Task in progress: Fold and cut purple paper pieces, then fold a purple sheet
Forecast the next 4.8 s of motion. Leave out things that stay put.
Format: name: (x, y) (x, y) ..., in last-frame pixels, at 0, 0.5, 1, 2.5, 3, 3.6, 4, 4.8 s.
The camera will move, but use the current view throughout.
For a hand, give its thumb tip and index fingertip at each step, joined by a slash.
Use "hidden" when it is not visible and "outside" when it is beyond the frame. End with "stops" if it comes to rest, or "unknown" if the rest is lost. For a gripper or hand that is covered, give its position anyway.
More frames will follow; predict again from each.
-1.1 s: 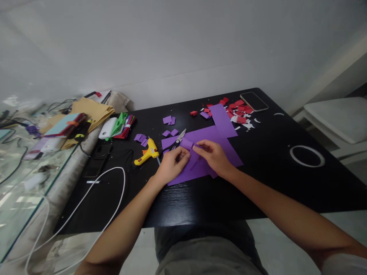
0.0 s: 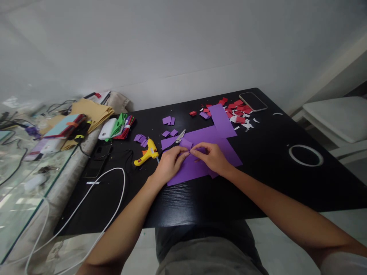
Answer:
long purple paper strip: (190, 157) (189, 156) (189, 156) (188, 157) (185, 153) (185, 152) (185, 150) (186, 147)
left hand: (188, 153)/(189, 153) (187, 152)/(187, 153) (187, 153)/(186, 155) (185, 155)/(185, 156) (182, 149)/(181, 152) (181, 147)/(182, 149) (181, 146)/(183, 147) (182, 151)/(181, 142)
right hand: (190, 151)/(190, 151) (189, 150)/(191, 150) (189, 151)/(190, 151) (189, 151)/(190, 152) (192, 152)/(192, 142) (193, 151)/(191, 144) (193, 150)/(192, 144) (193, 149)/(194, 140)

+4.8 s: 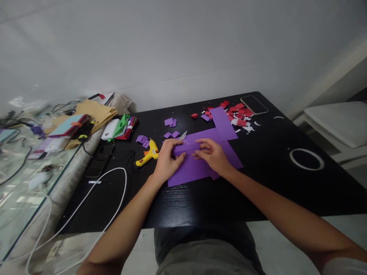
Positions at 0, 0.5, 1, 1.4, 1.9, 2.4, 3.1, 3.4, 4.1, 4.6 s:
left hand: (184, 152)/(183, 144) (183, 152)/(182, 144) (185, 154)/(185, 147) (184, 155)/(184, 145) (181, 153)/(182, 144) (178, 150)/(182, 147) (178, 149)/(173, 137) (182, 150)/(174, 137) (180, 150)/(175, 140) (176, 149)/(174, 146)
right hand: (194, 151)/(196, 142) (194, 151)/(196, 142) (194, 150)/(196, 142) (195, 148)/(196, 141) (196, 145)/(196, 142) (192, 153)/(193, 145) (189, 158)/(189, 158) stops

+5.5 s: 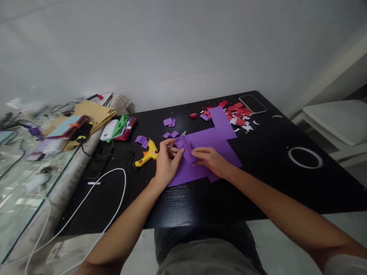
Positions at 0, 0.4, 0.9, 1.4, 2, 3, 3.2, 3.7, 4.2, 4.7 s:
long purple paper strip: (185, 148) (186, 149) (188, 145) (188, 146) (192, 148) (194, 147) (191, 152) (190, 153) (190, 156) (191, 157)
left hand: (184, 150)/(175, 141) (183, 150)/(178, 139) (188, 154)/(186, 149) (188, 156)/(186, 147) (186, 157)/(187, 147) (184, 153)/(187, 150) (186, 155)/(191, 152) (189, 157)/(191, 149) (187, 156)/(189, 152) (188, 156)/(192, 152)
right hand: (190, 153)/(190, 155) (190, 155)/(190, 154) (191, 154)/(191, 153) (190, 153)/(191, 155) (189, 154)/(190, 154) (195, 151)/(194, 137) (193, 154)/(190, 154) stops

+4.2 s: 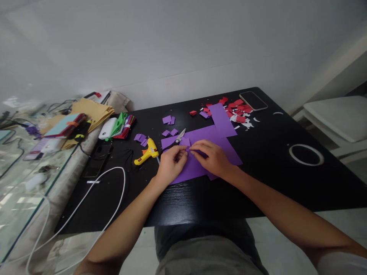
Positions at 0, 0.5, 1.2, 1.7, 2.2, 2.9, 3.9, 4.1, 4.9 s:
long purple paper strip: (189, 154) (191, 155) (194, 161) (195, 161) (195, 163) (194, 163) (193, 164) (191, 165) (190, 163)

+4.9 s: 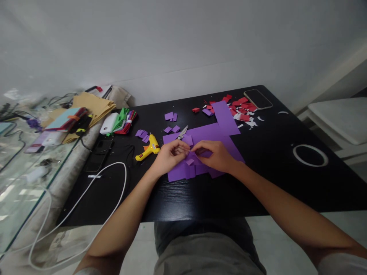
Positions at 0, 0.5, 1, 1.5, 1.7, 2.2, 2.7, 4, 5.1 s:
long purple paper strip: (192, 160) (192, 160) (192, 160) (191, 161) (191, 164) (192, 162) (192, 162) (194, 167) (193, 168)
left hand: (190, 154)/(190, 149) (190, 152)/(191, 150) (190, 154)/(191, 152) (191, 154)/(191, 152) (192, 154)/(190, 151) (191, 154)/(189, 149) (190, 153)/(190, 151) (193, 157)/(191, 158) (191, 159)/(191, 160)

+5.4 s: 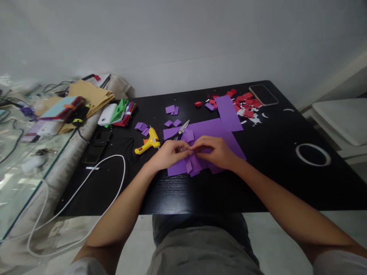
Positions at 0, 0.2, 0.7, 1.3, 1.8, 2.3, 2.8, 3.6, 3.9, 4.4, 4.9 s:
long purple paper strip: (192, 162) (192, 160) (191, 160) (192, 162) (194, 163) (194, 163) (191, 162) (196, 158) (199, 159) (201, 160) (198, 158)
left hand: (193, 153)/(192, 154) (191, 150)/(190, 151) (189, 148)/(188, 152) (190, 147)/(191, 150) (185, 158)/(199, 155) (184, 157)/(184, 158) (182, 159)/(188, 161) (183, 141)/(185, 139) (189, 146)/(187, 150) (191, 148)/(189, 150) (191, 148)/(189, 150)
right hand: (195, 153)/(190, 150) (196, 151)/(191, 149) (197, 152)/(191, 150) (197, 156)/(193, 155) (194, 160)/(194, 156) (195, 162)/(196, 159) (193, 160)/(191, 159) (195, 158)/(191, 153) (201, 152)/(193, 152) (198, 150)/(195, 150) (200, 152)/(196, 154)

